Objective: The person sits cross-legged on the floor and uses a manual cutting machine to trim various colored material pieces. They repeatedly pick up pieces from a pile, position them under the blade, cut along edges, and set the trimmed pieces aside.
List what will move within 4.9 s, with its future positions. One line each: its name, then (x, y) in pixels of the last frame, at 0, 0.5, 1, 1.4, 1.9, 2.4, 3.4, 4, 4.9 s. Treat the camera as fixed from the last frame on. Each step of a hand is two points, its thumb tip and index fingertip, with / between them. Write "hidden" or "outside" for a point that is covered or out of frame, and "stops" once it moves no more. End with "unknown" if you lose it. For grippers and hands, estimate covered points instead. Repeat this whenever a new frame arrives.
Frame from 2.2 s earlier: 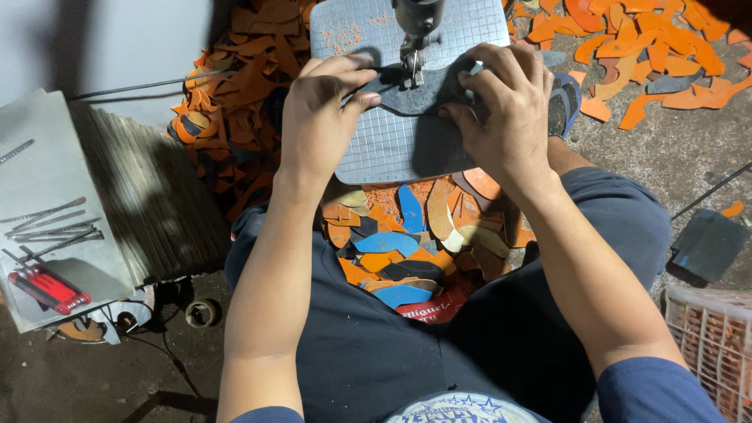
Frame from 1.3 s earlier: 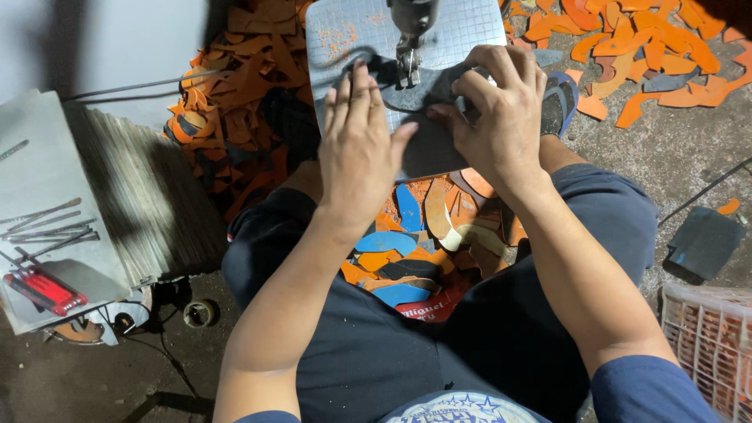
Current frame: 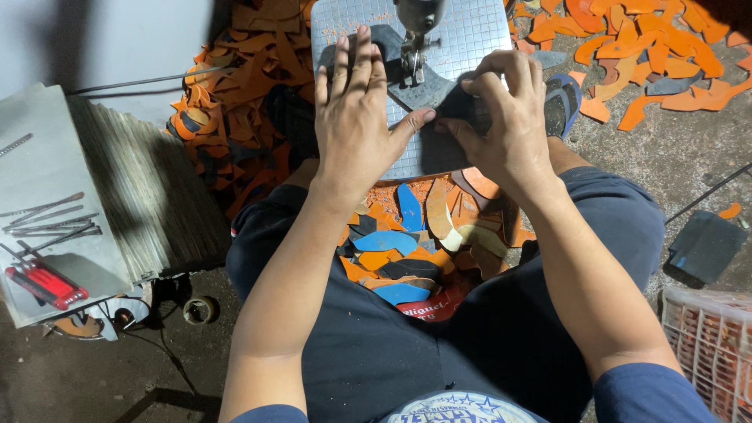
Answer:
left hand: (435, 114)/(371, 54) (433, 110)/(372, 44) (429, 116)/(377, 33) (425, 117)/(380, 27) (421, 114)/(388, 29) (415, 109)/(394, 37) (411, 119)/(393, 82) (424, 134)/(399, 86) (420, 126)/(395, 84)
right hand: (449, 124)/(474, 95) (441, 127)/(469, 96) (452, 137)/(464, 97) (448, 138)/(463, 102) (441, 139)/(461, 105) (433, 136)/(456, 104) (409, 127)/(448, 108) (470, 104)/(449, 43) (471, 96)/(445, 52)

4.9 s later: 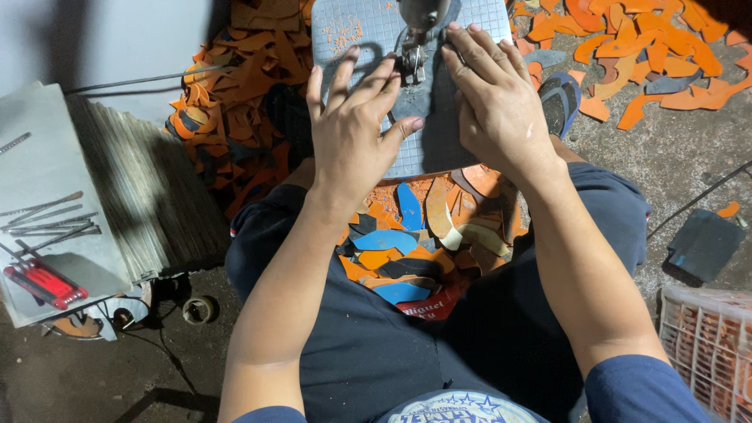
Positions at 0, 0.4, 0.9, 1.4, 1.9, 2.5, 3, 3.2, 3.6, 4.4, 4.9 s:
dark gray curved piece: (421, 75) (420, 70) (424, 63) (428, 58) (430, 53) (433, 46) (437, 42) (438, 40) (439, 38) (444, 30) (446, 26)
left hand: (422, 125)/(397, 83) (420, 122)/(397, 79) (413, 116)/(390, 73) (410, 111)/(388, 68) (405, 107)/(389, 69) (402, 98)/(381, 70) (402, 93)/(383, 70) (401, 90)/(384, 67) (402, 87)/(387, 64) (399, 77)/(384, 55) (389, 65)/(386, 52)
right hand: (473, 95)/(447, 50) (469, 97)/(447, 52) (469, 95)/(448, 53) (467, 94)/(450, 54) (465, 94)/(452, 53) (463, 91)/(451, 47) (462, 85)/(451, 46) (464, 86)/(453, 47) (466, 87)/(455, 49) (462, 84)/(460, 49) (459, 80)/(459, 44)

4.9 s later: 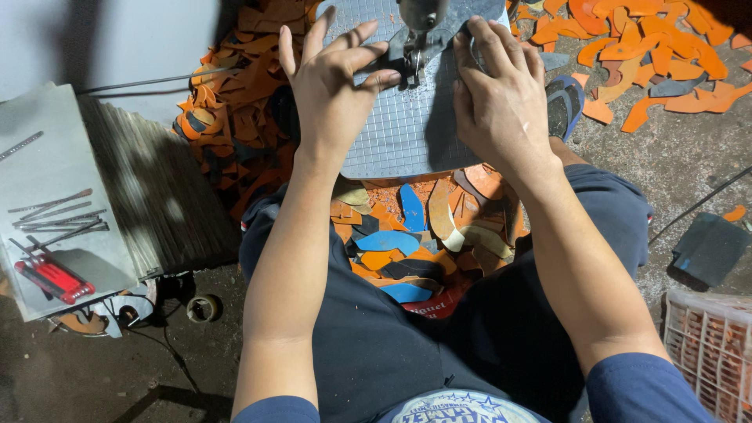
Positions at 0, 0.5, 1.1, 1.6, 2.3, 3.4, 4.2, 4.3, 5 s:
dark gray curved piece: (444, 25) (452, 16) (516, 11) (603, 47) (558, 117) (626, 77) (626, 77) (626, 77) hidden
blue pointed piece: (412, 208) (412, 208) (412, 208) (412, 208) (412, 208) (412, 208) (405, 197) stops
left hand: (390, 65)/(387, 52) (374, 43)/(381, 36) (364, 66)/(359, 62) (364, 78)/(362, 77) (385, 93)/(378, 86) (408, 122)/(383, 122) (403, 120)/(390, 122) stops
right hand: (460, 80)/(460, 44) (461, 81)/(461, 43) (499, 76)/(524, 28) (626, 56)/(631, 78) (577, 116)/(576, 121) (445, 201)/(446, 195) (426, 202)/(426, 197) (435, 196)/(431, 192) (412, 211)/(427, 190)

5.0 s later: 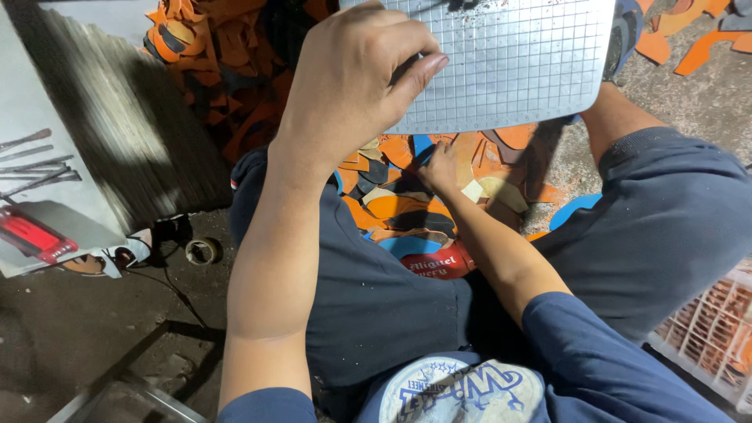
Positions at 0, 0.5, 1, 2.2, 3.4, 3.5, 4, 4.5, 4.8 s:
blue pointed piece: (423, 147) (454, 151) (491, 157) (597, 194) stops
left hand: (438, 59)/(427, 57) (437, 62)/(426, 60) (450, 159)/(415, 154) (450, 171)/(447, 151) (453, 162)/(449, 135) (454, 159)/(449, 137) (509, 215)/(523, 176) (450, 71)/(431, 98) (425, 77)/(386, 37)
right hand: (421, 164)/(439, 141) (382, 202)/(378, 194) (477, 146)/(485, 139) (468, 166)/(467, 159) (452, 168)/(457, 164) (464, 149)/(465, 146) (649, 21)/(657, 41) (495, 124)/(497, 69) (541, 85)/(549, 21)

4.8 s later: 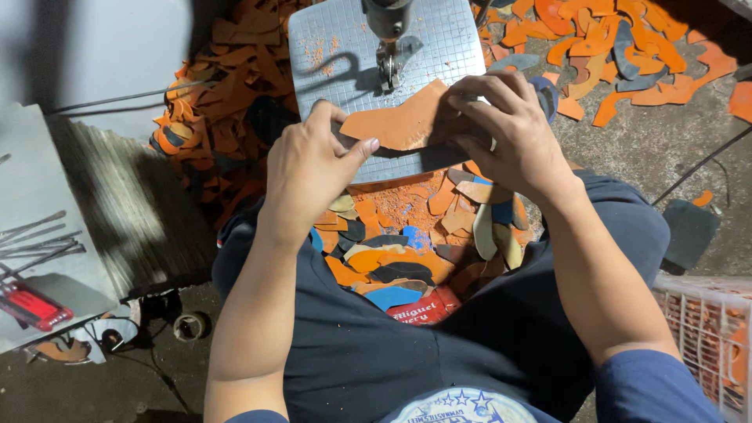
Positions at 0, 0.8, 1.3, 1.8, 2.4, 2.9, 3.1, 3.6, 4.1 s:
orange curved piece: (402, 121) (406, 109) (405, 108) (404, 105) (402, 103) stops
left hand: (375, 142)/(345, 118) (391, 139)/(369, 99) (393, 137)/(368, 99) (392, 134)/(368, 99) (389, 128)/(367, 95) (388, 125)/(368, 92) (385, 124)/(367, 91) (382, 122)/(365, 87) (378, 115)/(357, 75)
right hand: (459, 141)/(450, 100) (459, 126)/(447, 86) (458, 122)/(448, 87) (461, 120)/(448, 88) (460, 115)/(448, 88) (459, 114)/(450, 87) (459, 114)/(450, 85) (454, 113)/(453, 86) (444, 118)/(455, 94)

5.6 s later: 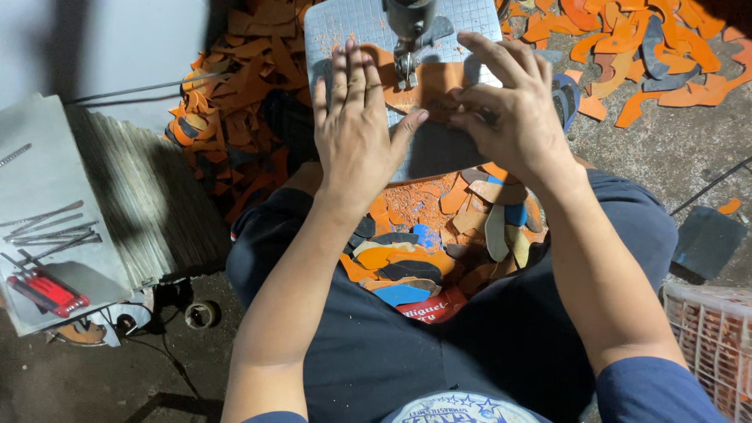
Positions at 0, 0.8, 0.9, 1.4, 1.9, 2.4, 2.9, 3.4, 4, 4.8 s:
left hand: (423, 112)/(360, 56) (436, 118)/(366, 43) (436, 118)/(368, 41) (433, 118)/(373, 36) (427, 126)/(386, 18) (417, 121)/(396, 27) (410, 115)/(393, 38) (409, 105)/(392, 40) (417, 129)/(387, 86) (427, 132)/(385, 79)
right hand: (456, 123)/(458, 101) (440, 130)/(463, 75) (440, 130)/(462, 75) (441, 130)/(465, 80) (428, 127)/(460, 85) (433, 143)/(454, 88) (416, 138)/(454, 95) (411, 134)/(451, 93) (436, 141)/(451, 92) (454, 155)/(457, 117)

